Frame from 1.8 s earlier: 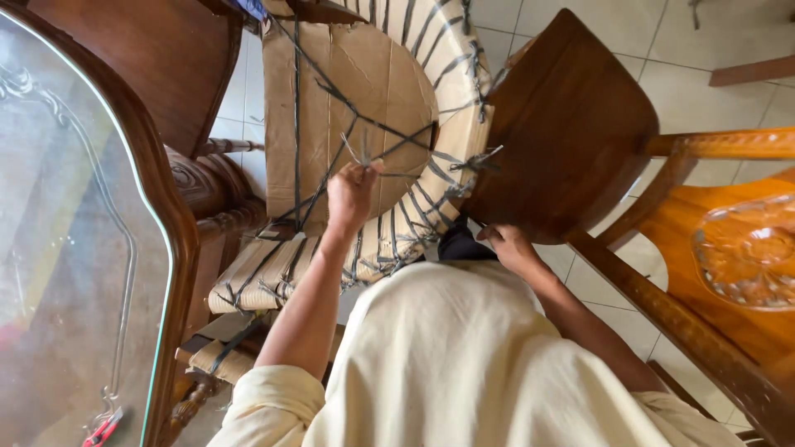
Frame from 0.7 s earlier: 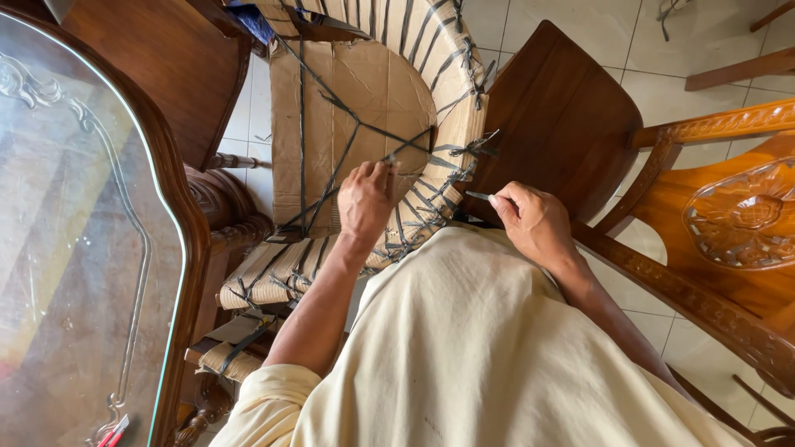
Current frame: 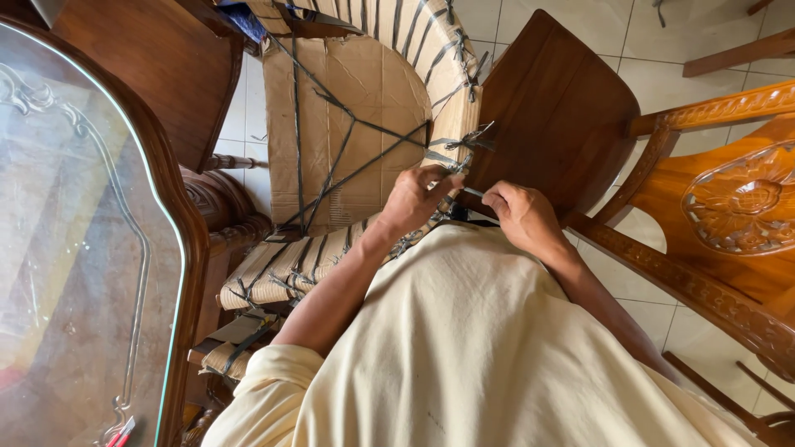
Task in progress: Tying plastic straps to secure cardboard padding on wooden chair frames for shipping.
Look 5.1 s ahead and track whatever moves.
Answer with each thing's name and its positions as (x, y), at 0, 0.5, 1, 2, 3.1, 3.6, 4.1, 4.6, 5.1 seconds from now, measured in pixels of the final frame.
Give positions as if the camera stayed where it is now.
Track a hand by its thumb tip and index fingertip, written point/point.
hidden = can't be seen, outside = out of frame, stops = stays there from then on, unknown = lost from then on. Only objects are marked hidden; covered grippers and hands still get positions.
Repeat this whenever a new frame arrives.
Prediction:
dark grey plastic strap: (460, 186) (478, 184) (468, 182) (459, 193) (458, 198) (459, 192) (448, 181) (434, 175) (426, 171)
left hand: (458, 182)/(454, 185) (476, 200)/(477, 199) (474, 193)/(472, 190) (461, 184)/(458, 187) (463, 209)/(459, 203) (468, 207)/(470, 207) (444, 187)/(449, 190) (389, 169)/(392, 177) (410, 176)/(404, 196)
right hand: (490, 200)/(488, 202) (488, 182)/(486, 184) (477, 182)/(475, 186) (464, 205)/(464, 185) (466, 189)/(461, 194) (462, 189)/(459, 198) (465, 175)/(468, 183) (470, 175)/(473, 185) (462, 172)/(465, 182)

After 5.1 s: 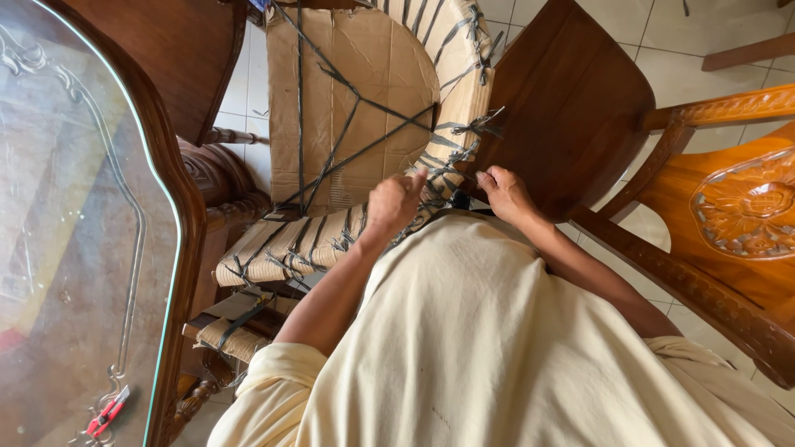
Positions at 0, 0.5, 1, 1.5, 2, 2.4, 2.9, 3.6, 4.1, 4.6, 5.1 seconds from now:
dark grey plastic strap: (442, 174) (444, 178) (453, 174) (467, 177) (474, 180) (473, 175) (461, 174) (459, 184) stops
left hand: (426, 177)/(420, 198) (439, 168)/(435, 171) (442, 153)/(448, 167) (461, 174)/(460, 177) (467, 192)/(462, 194) (470, 180)/(459, 188) (454, 169)/(452, 175) (460, 179)/(453, 171) (450, 168)/(450, 166) (455, 169)/(453, 169) (448, 167)/(449, 159)
right hand: (479, 176)/(481, 187) (478, 185)/(479, 194) (482, 185)/(480, 192) (494, 186)/(489, 196) (472, 189)/(476, 197) (482, 177)/(480, 173) (484, 175)/(483, 182) (467, 206)/(467, 212) (466, 194)/(466, 201) (468, 188)/(463, 198) (471, 192)/(469, 200)

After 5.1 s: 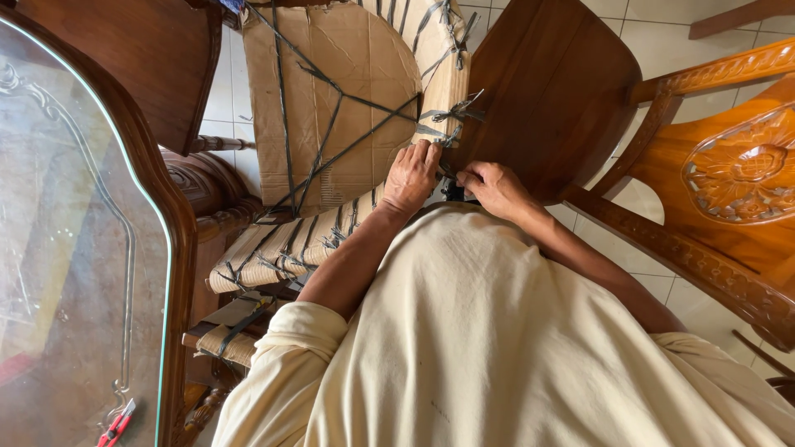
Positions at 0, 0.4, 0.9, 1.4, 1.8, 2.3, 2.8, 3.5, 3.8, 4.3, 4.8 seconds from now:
dark grey plastic strap: (445, 173) (450, 174) (453, 164) (449, 154) (451, 154) (454, 153) (454, 152) (455, 159) (453, 165) (454, 165) (446, 169)
left hand: (436, 156)/(436, 147) (439, 157)/(440, 153) (449, 166)/(449, 162) (446, 161)/(447, 156) (448, 160)/(448, 158) (445, 156)/(448, 152) (444, 163)/(453, 154) (442, 163)/(441, 165) (439, 165)/(437, 167) (443, 168)/(440, 169) (427, 177)/(427, 172)
right hand: (461, 179)/(461, 187) (465, 177)/(463, 181) (451, 162)/(440, 161) (452, 160)/(446, 159) (451, 163)/(444, 157) (459, 164)/(440, 157) (453, 161)/(449, 159) (472, 165)/(470, 158) (480, 168)/(476, 161) (477, 165)/(474, 169) (474, 170)/(473, 179)

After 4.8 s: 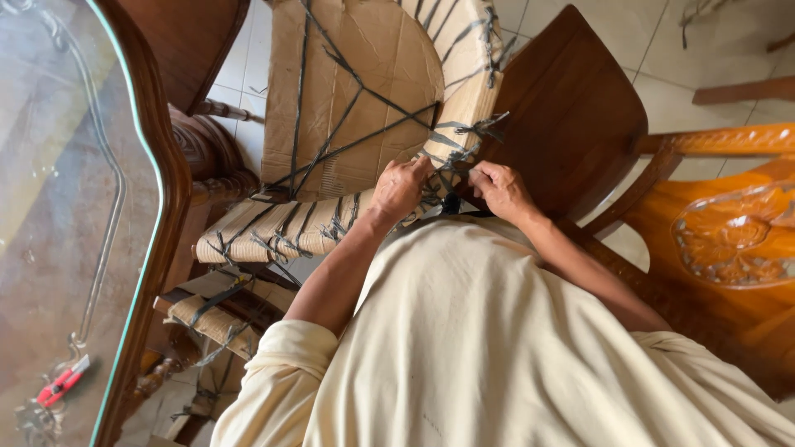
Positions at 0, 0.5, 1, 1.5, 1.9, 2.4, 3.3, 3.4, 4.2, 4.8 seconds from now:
dark grey plastic strap: hidden hidden hidden (41, 355) (41, 355) (41, 355) (146, 363) (156, 348) (155, 341) (136, 352)
left hand: (429, 173)/(429, 168) (257, 249)/(245, 239) (313, 251)/(311, 245) (310, 272)/(310, 265) (312, 282)/(314, 273) (300, 279)/(302, 272) (250, 270)/(251, 265) (254, 251)/(247, 243) (244, 233)/(250, 228) (259, 230)/(253, 228)
right hand: (473, 175)/(469, 183) (478, 189)/(475, 190) (435, 170)/(446, 172) (413, 170)/(419, 169) (372, 171)/(379, 173) (267, 206)/(262, 202) (262, 220)/(260, 215) (257, 220)/(257, 213) (274, 229)/(264, 221) (226, 230)/(234, 231)

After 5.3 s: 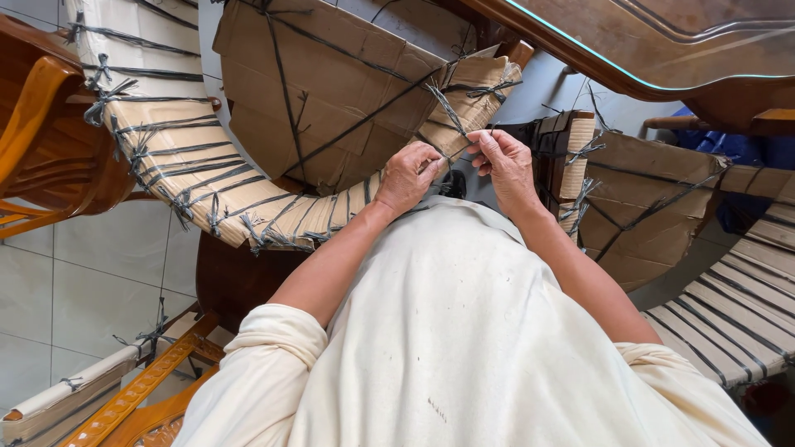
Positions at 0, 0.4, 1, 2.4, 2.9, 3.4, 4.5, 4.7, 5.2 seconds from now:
left hand: (442, 161)/(442, 162) (467, 190)/(451, 141) (448, 164)/(437, 149) (444, 147)/(437, 157) (449, 160)/(452, 151) (446, 159)/(450, 155) (439, 145)/(440, 145) (434, 147)/(433, 140) (432, 156)/(425, 125)
right hand: (482, 134)/(471, 137) (489, 134)/(479, 137) (491, 140)/(481, 142) (488, 162)/(481, 169) (483, 156)/(478, 163) (455, 149)/(447, 139) (448, 150)/(446, 156) (443, 155)/(442, 151) (440, 148)/(442, 148)

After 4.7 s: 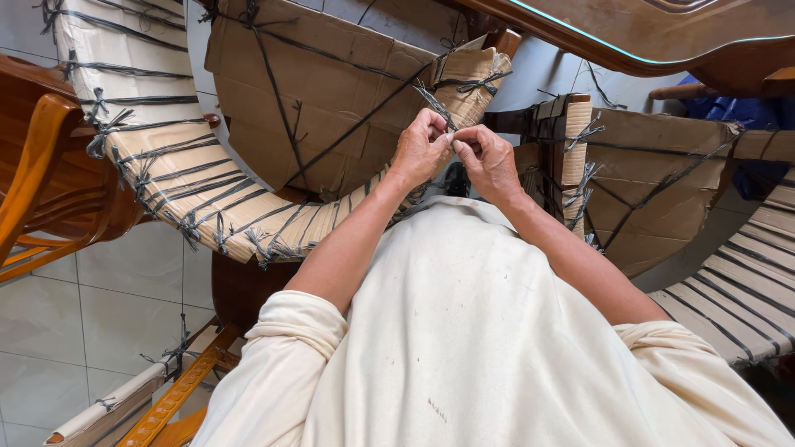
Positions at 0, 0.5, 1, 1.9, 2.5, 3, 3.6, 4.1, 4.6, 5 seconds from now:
dark grey plastic strap: hidden hidden hidden hidden hidden hidden (421, 170) (425, 165) (429, 162) (435, 162)
left hand: (448, 137)/(446, 130) (446, 146)/(436, 115) (444, 148)/(433, 115) (436, 139)/(445, 122) (445, 144)/(441, 140) (437, 142)/(435, 141) (421, 139)/(422, 139) (414, 172)/(418, 157) (423, 172)/(428, 154) (427, 163)/(430, 154)
right hand: (456, 144)/(455, 140) (453, 137)/(455, 137) (451, 137)/(445, 135) (451, 143)/(448, 139) (454, 139)/(451, 140) (457, 136)/(457, 141) (475, 139)/(472, 141) (445, 167)/(446, 173) (440, 154)/(441, 163) (446, 157)/(446, 166)

